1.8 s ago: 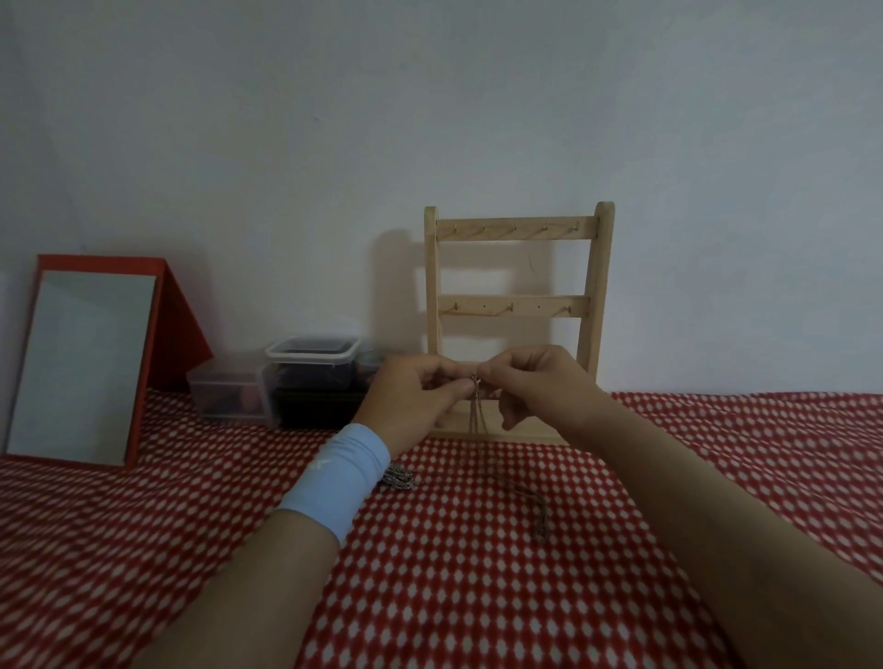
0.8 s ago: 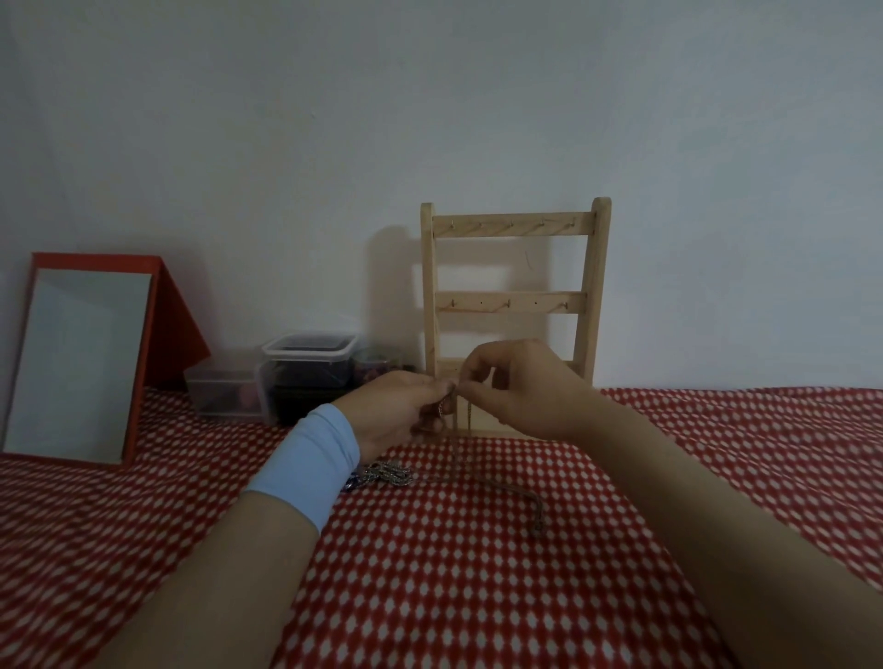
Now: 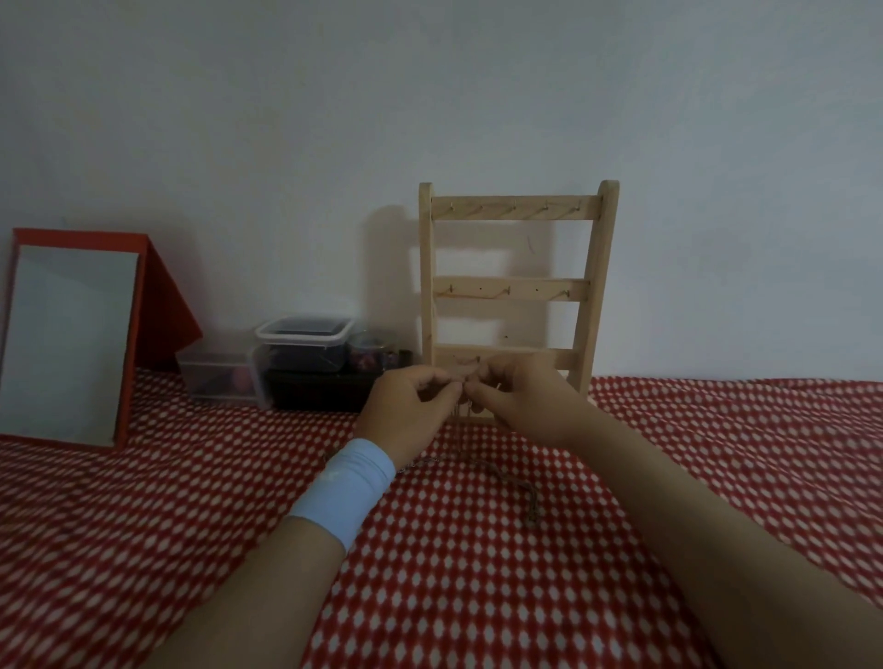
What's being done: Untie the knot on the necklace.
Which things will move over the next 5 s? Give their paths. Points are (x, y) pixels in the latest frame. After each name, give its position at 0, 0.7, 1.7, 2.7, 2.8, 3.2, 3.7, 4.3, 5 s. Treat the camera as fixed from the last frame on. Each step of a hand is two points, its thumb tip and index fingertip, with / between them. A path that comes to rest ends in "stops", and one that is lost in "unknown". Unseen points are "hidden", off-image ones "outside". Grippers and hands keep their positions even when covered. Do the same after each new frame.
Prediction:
thin chain necklace: (469, 444) (473, 447) (466, 439) (483, 437) (481, 436) (472, 435) (471, 439) (469, 438) (484, 406)
left hand: (457, 383)/(467, 382) (460, 389)/(465, 394) (456, 380)/(466, 375) (462, 373)/(472, 368) (469, 380)/(477, 367) (466, 378)/(466, 361) (448, 379)/(455, 383) (452, 371)/(458, 380) (445, 326)/(453, 348)
right hand: (467, 384)/(470, 400) (464, 380)/(457, 393) (463, 380)/(466, 376) (474, 354)/(465, 381) (474, 351)/(465, 381) (466, 363)/(462, 383) (457, 380)/(455, 397) (451, 390)/(450, 398) (495, 372)/(475, 373)

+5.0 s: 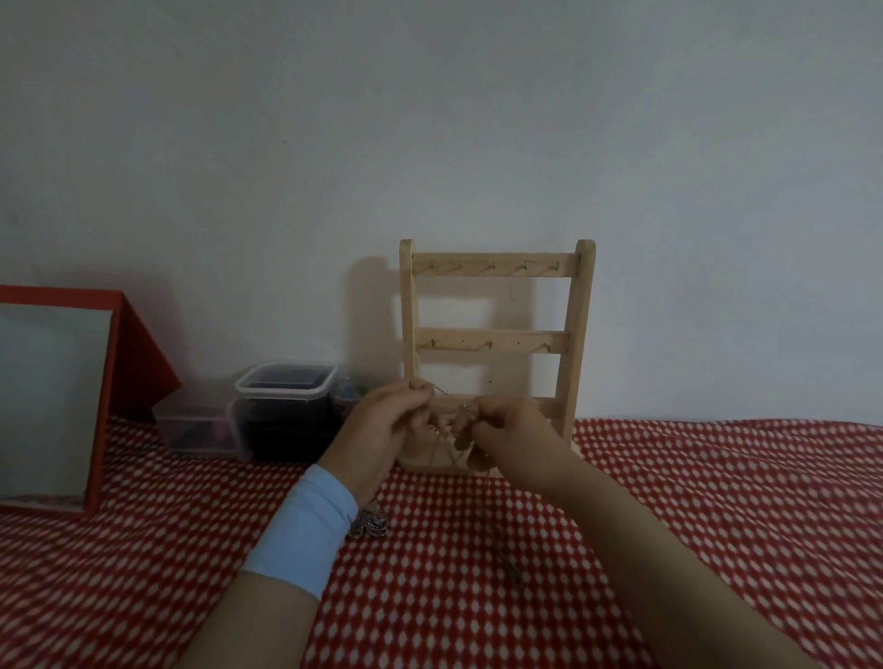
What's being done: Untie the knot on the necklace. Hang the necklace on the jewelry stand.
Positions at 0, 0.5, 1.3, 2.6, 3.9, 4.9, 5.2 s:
thin chain necklace: (466, 469) (452, 467) (428, 459) (192, 513) (338, 518) (330, 667) outside
left hand: (426, 389)/(434, 414) (403, 393)/(404, 418) (394, 394)/(387, 421) (96, 509)/(104, 535) (294, 488)/(297, 497) (302, 625)/(300, 655) (249, 543)/(279, 528)
right hand: (478, 429)/(458, 432) (493, 411)/(492, 412) (477, 379)/(461, 433) (210, 477)/(226, 451) (373, 543)/(381, 503) (317, 641)/outside (306, 545)/(292, 535)

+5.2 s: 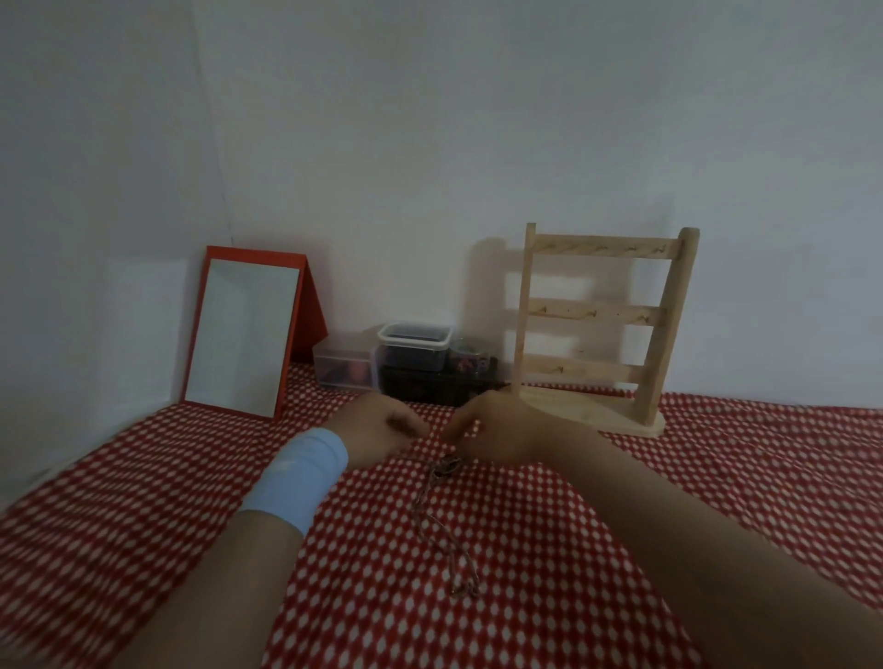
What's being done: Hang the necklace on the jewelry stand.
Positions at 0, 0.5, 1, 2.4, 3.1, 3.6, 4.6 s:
thin chain necklace: (439, 531) (446, 528) (442, 525) (418, 438) (400, 434) (428, 438) (420, 441)
left hand: (412, 440)/(431, 433) (449, 438)/(438, 447) (442, 454)/(428, 467) (423, 382)/(427, 397) (408, 385)/(412, 396) (442, 406)/(453, 396) (439, 411)/(442, 422)
right hand: (451, 448)/(437, 442) (464, 459)/(463, 454) (461, 453)/(455, 450) (422, 419)/(409, 408) (447, 394)/(438, 396) (448, 387)/(440, 389) (441, 401)/(440, 406)

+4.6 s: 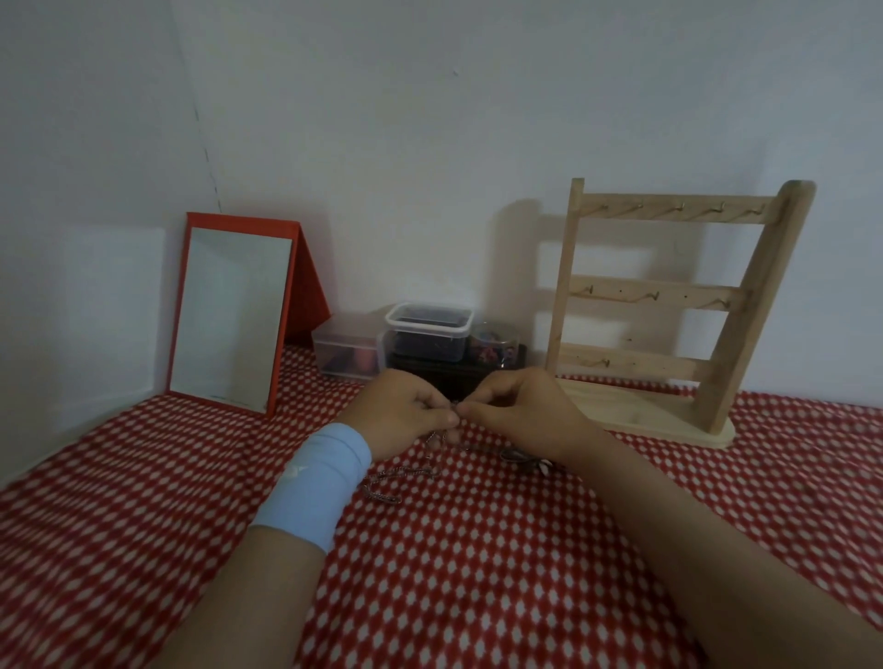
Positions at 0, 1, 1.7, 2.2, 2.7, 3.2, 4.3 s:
thin chain necklace: (433, 455) (448, 453) (448, 451) (446, 445) (441, 447) (439, 444) (444, 439)
left hand: (457, 416)/(461, 430) (453, 396)/(462, 411) (462, 393)/(466, 392) (457, 391)/(466, 387) (473, 394)/(473, 383) (462, 394)/(467, 384) (446, 374)/(443, 386)
right hand: (460, 403)/(458, 409) (457, 399)/(464, 431) (466, 397)/(460, 409) (463, 397)/(458, 409) (472, 389)/(464, 416) (464, 382)/(452, 401) (489, 374)/(517, 413)

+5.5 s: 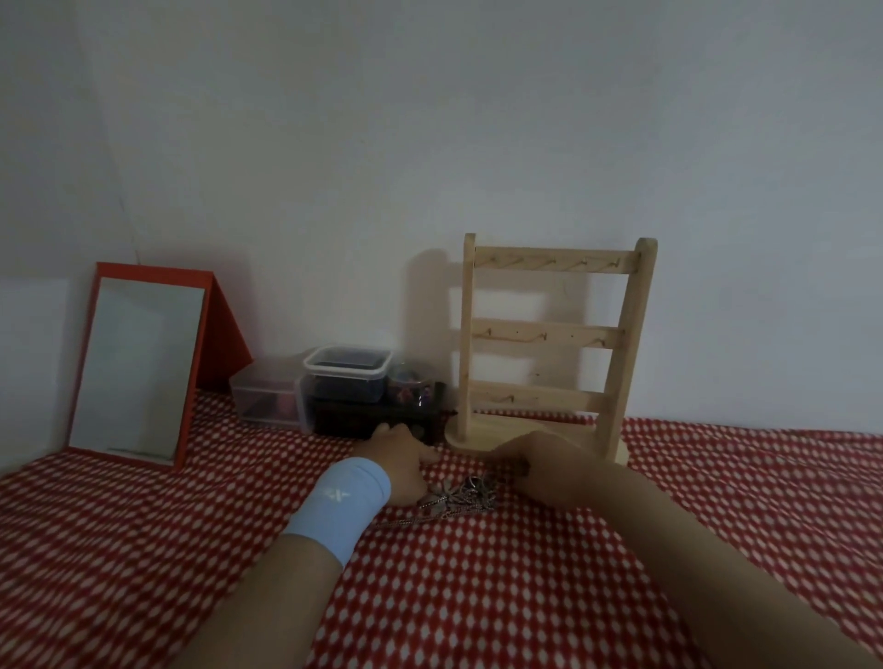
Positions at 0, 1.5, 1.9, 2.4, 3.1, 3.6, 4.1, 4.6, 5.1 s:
thin chain necklace: (411, 516) (462, 510) (441, 514) (432, 507) (403, 524) (368, 528) (387, 452) (435, 393) (492, 362)
chunky silver chain bunch: (462, 497) (502, 475) (497, 499) (511, 474) (519, 502) (526, 526) (566, 510) stops
left hand: (422, 480)/(445, 454) (450, 504)/(455, 504) (419, 500)/(424, 502) (400, 486)/(399, 488) (366, 500)/(402, 490) (353, 517)/(361, 519) (394, 398)/(404, 407) (405, 337)/(417, 336) (479, 282)/(493, 289)
right hand: (519, 477)/(480, 459) (480, 430)/(483, 445) (479, 505)/(479, 483) (537, 458)/(506, 444) (437, 512)/(429, 496) (473, 472)/(476, 468) (384, 455)/(374, 433) (460, 388)/(448, 407) (478, 382)/(470, 393)

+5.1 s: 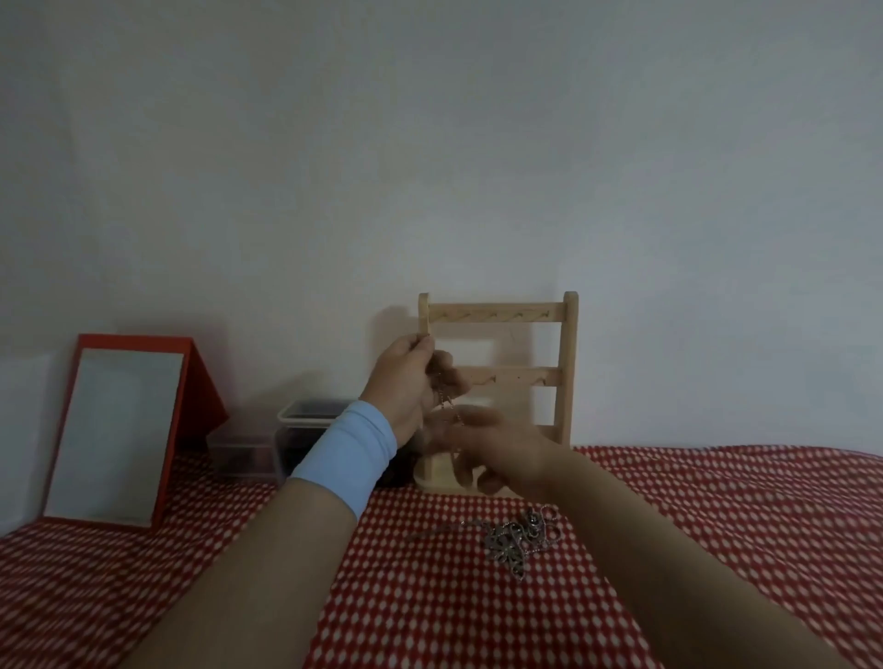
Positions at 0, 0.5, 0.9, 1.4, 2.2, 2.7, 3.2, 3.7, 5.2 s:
thin chain necklace: (444, 407) (522, 407) (553, 395) (547, 378) (541, 414) stops
thin silver necklace with pendant: (453, 528) (453, 528) (453, 528) (453, 528) (453, 528) (465, 531) (445, 446) (409, 502) (435, 490)
left hand: (429, 339)/(441, 344) (509, 425)/(498, 434) (558, 394)/(579, 379) (532, 369)/(538, 391) (522, 446)/(526, 450) (458, 528)/(453, 523) (417, 421)/(417, 432) (379, 481)/(385, 485) (439, 474)/(446, 468)
right hand: (432, 426)/(427, 435) (542, 378)/(538, 398) (551, 389)/(549, 409) (576, 366)/(590, 400) (535, 433)/(570, 469) (468, 524)/(474, 506) (451, 473)/(460, 489) (447, 478)/(432, 498) (453, 469)/(446, 482)

